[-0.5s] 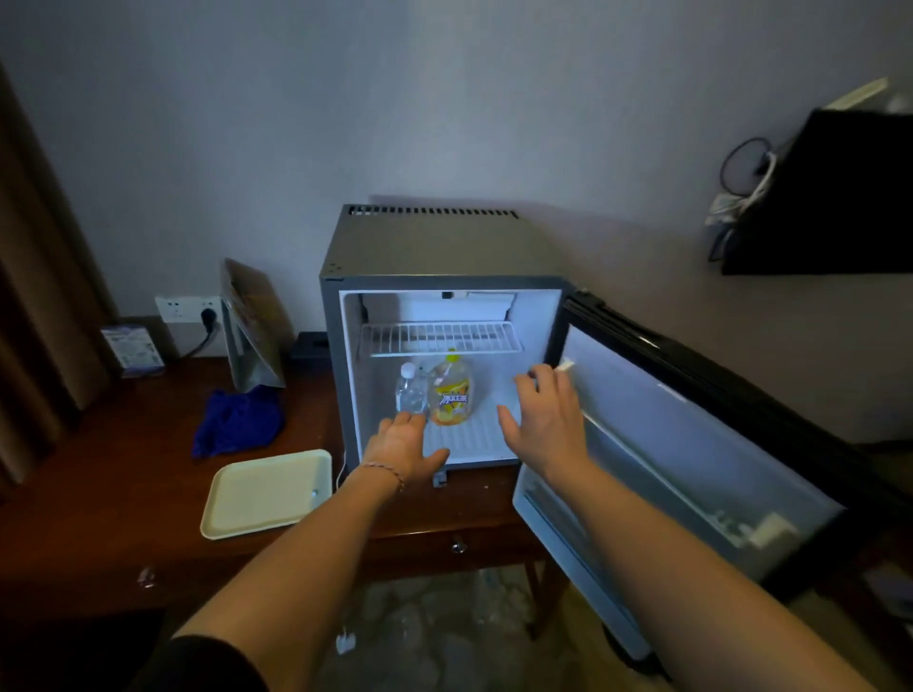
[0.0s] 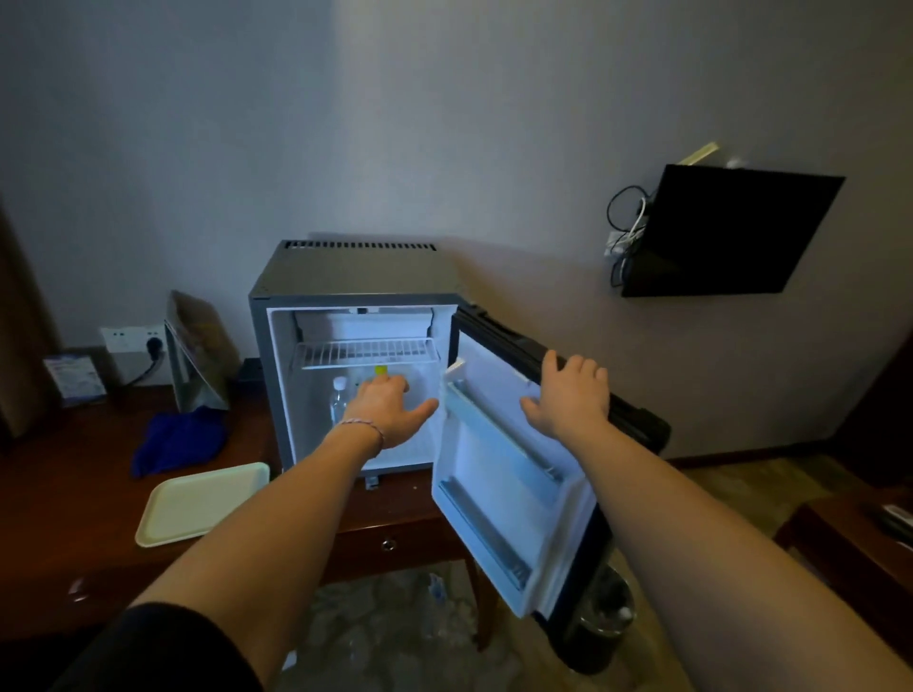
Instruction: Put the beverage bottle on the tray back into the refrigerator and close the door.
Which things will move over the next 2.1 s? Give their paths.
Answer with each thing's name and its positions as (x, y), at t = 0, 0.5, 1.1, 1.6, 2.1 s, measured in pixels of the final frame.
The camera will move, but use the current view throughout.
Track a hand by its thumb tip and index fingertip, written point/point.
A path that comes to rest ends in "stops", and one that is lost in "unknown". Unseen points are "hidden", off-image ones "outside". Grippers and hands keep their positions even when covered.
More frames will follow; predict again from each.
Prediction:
black mini fridge door: (525, 468) (467, 497) (370, 414) (360, 384) (370, 384)
left hand: (432, 398)/(403, 391) (393, 320)/(368, 360) (261, 269)/(250, 312) (272, 268)/(252, 304) (267, 207)/(281, 272)
right hand: (525, 391)/(557, 348) (455, 372)/(483, 396) (322, 332)/(342, 344) (311, 315)/(325, 304) (309, 334)/(327, 301)

